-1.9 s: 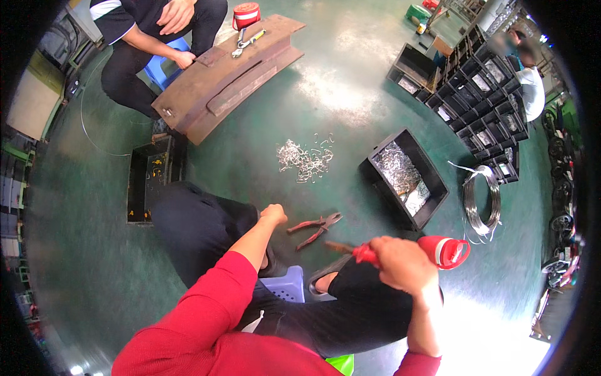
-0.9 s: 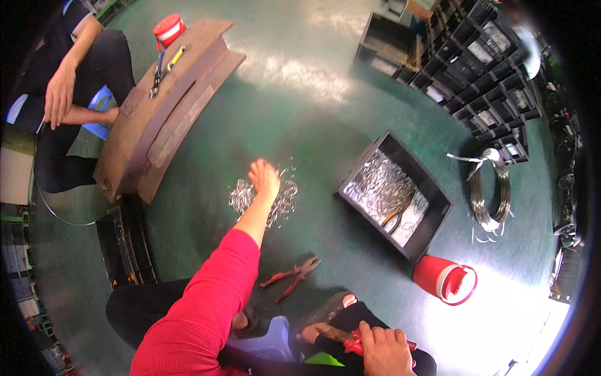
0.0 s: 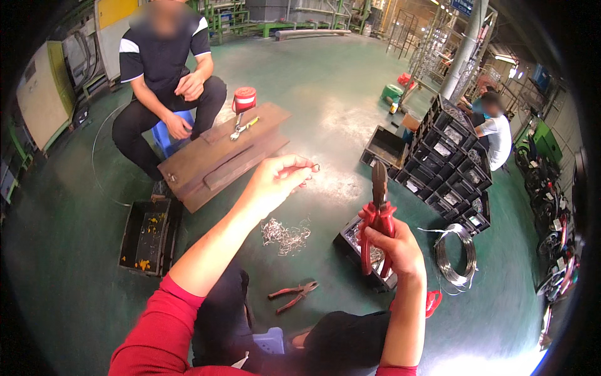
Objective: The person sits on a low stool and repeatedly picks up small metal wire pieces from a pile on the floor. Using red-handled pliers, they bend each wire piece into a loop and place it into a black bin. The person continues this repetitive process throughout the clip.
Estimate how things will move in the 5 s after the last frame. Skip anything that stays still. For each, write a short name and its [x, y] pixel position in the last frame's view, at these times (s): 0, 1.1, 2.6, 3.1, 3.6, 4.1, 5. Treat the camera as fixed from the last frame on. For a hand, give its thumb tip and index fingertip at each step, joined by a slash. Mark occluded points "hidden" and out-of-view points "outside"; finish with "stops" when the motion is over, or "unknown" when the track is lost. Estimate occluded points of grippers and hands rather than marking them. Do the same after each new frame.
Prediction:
red-handled pliers: [378, 214] [336, 235] [343, 234] [342, 230] [338, 237] [322, 238] [342, 241]
small metal wire piece: [315, 168] [314, 198] [326, 212] [324, 209] [298, 177] [312, 184] [316, 205]
left hand: [309, 173]/[315, 171] [307, 199]/[319, 198] [310, 212]/[318, 206] [312, 210]/[317, 204] [299, 182]/[306, 183] [305, 185]/[316, 180] [308, 194]/[318, 204]
right hand: [366, 230]/[363, 218] [327, 249]/[321, 239] [337, 240]/[338, 230] [343, 232]/[340, 221] [326, 253]/[326, 243] [315, 252]/[302, 246] [331, 249]/[337, 240]

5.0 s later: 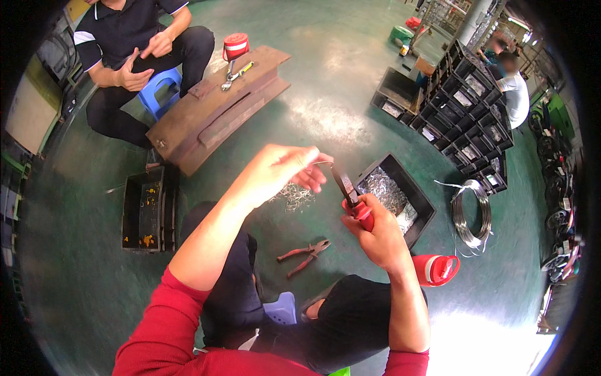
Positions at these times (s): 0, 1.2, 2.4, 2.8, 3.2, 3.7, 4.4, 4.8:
red-handled pliers: [358, 207] [363, 211] [363, 215] [362, 212] [375, 217] [388, 270] [392, 272] [394, 275]
small metal wire piece: [324, 163] [338, 177] [338, 184] [337, 181] hidden hidden hidden hidden
left hand: [313, 151]/[327, 162] [325, 177]/[339, 178] [322, 190]/[333, 187] [323, 186]/[335, 183] [326, 186]/[337, 179] [389, 150]/[388, 133] [305, 176]/[301, 175] [318, 144]/[315, 145]
right hand: [345, 218]/[351, 205] [350, 224]/[354, 213] [352, 224]/[355, 213] [355, 218]/[358, 207] [367, 232]/[368, 220] [397, 277]/[400, 271] [399, 276]/[398, 267] [364, 274]/[372, 261]

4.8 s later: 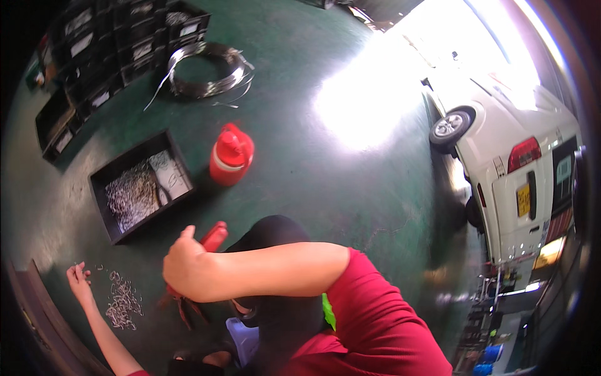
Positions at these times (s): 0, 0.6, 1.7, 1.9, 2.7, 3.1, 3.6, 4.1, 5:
red-handled pliers: [207, 244] [146, 287] [158, 328] [159, 327] [150, 310] [148, 305] [141, 304] [158, 359] [156, 362]
small metal wire piece: hidden hidden hidden [123, 360] [125, 340] [123, 333] [120, 332] [99, 363] [105, 367]
left hand: [76, 265]/[78, 266] [102, 338]/[99, 323] unknown
right hand: [196, 294]/[184, 272] [166, 301]/[151, 291] [174, 342]/[166, 336] [176, 345]/[168, 334] [159, 314]/[148, 315] [151, 304]/[138, 307] [146, 302]/[125, 306] outside/[162, 362] outside/[172, 370]

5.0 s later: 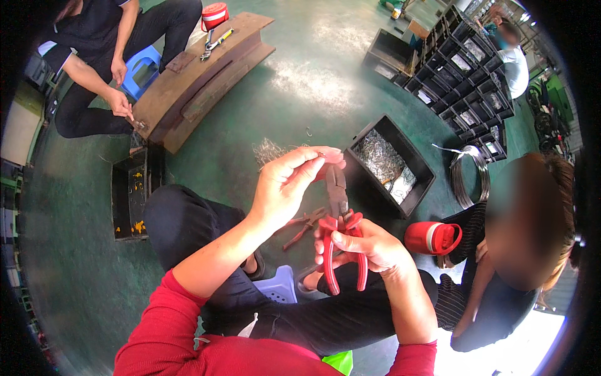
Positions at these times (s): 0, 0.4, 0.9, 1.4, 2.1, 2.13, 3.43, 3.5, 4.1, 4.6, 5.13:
red-handled pliers: [340, 220] [360, 215] [363, 217] [361, 212] [359, 211] [359, 211] [414, 230] [413, 232] [404, 223] [386, 212] [378, 213]
small metal wire piece: [324, 156] [333, 175] [341, 183] [339, 181] [339, 182] [339, 182] hidden hidden hidden hidden hidden
small metal wire piece: hidden hidden hidden hidden hidden hidden hidden hidden [366, 146] [373, 167] [364, 172]
left hand: [317, 160]/[335, 153] [318, 173]/[331, 177] [327, 188]/[340, 184] [322, 191]/[336, 182] [328, 189]/[340, 180] [329, 189]/[340, 181] [304, 139]/[305, 134] [305, 139]/[304, 134] [371, 135]/[373, 140] [370, 166]/[374, 165] [355, 170]/[367, 167]
right hand: [335, 234]/[317, 233] [348, 226]/[352, 217] [349, 227]/[354, 217] [351, 214]/[356, 206] [352, 210]/[357, 204] [351, 210]/[357, 204] [417, 233]/[414, 227] [414, 238]/[413, 226] [397, 235]/[403, 222] [375, 230]/[378, 217] [370, 230]/[375, 218]

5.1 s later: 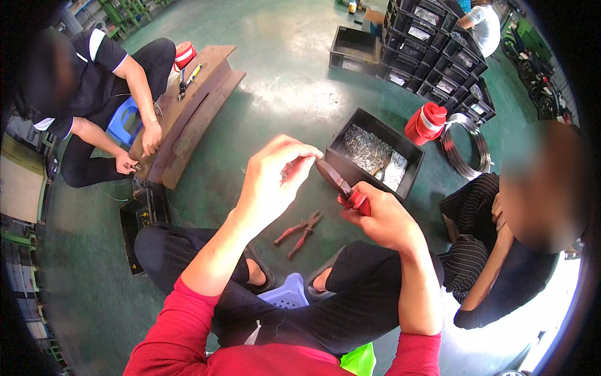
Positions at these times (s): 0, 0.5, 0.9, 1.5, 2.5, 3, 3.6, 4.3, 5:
red-handled pliers: [352, 196] [357, 194] [357, 191] [357, 201] [355, 197] [349, 190] [320, 212] [346, 198] [345, 200]
small metal wire piece: [316, 158] [316, 162] [315, 167] [321, 171] [321, 171] [316, 160] [300, 154] [310, 162] [316, 163]
left hand: [308, 158]/[317, 153] [301, 166]/[317, 162] [301, 166]/[316, 165] [307, 176]/[318, 170] [307, 180]/[315, 175] [304, 167]/[312, 163] [293, 154]/[309, 144] [286, 145]/[307, 149] [302, 167]/[311, 167]
right hand: [347, 215]/[351, 202] [355, 205]/[360, 195] [366, 200]/[364, 185] [351, 217]/[353, 204] [352, 200]/[353, 191] [342, 202]/[345, 185] [313, 223]/[300, 224] [333, 209]/[340, 202] [333, 212]/[338, 204]

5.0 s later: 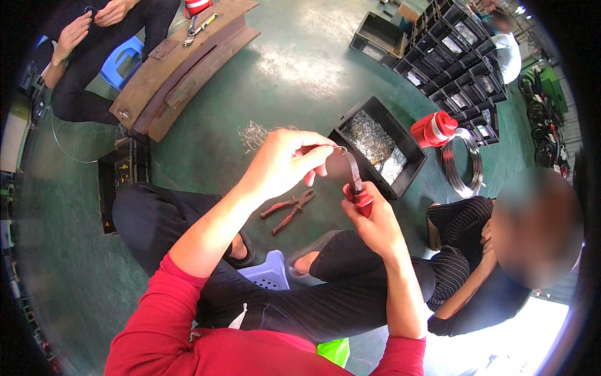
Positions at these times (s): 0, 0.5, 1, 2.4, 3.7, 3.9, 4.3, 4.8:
red-handled pliers: [359, 192] [361, 192] [363, 188] [382, 238] [359, 197] [355, 197] [355, 198] [363, 198]
small metal wire piece: hidden hidden hidden hidden [337, 132] [333, 133] [337, 137] [337, 149]
left hand: [329, 149]/[335, 151] [330, 156]/[345, 154] [335, 159]/[347, 154] [282, 131]/[280, 130] [338, 131]/[342, 128] [332, 134]/[338, 129] [334, 141]/[339, 134] [327, 137]/[334, 142]
right hand: [344, 202]/[350, 194] [349, 204]/[355, 194] [350, 192]/[358, 185] [392, 246]/[391, 230] [345, 209]/[345, 203] [341, 207]/[340, 198] [341, 208]/[340, 200] [351, 210]/[357, 202]

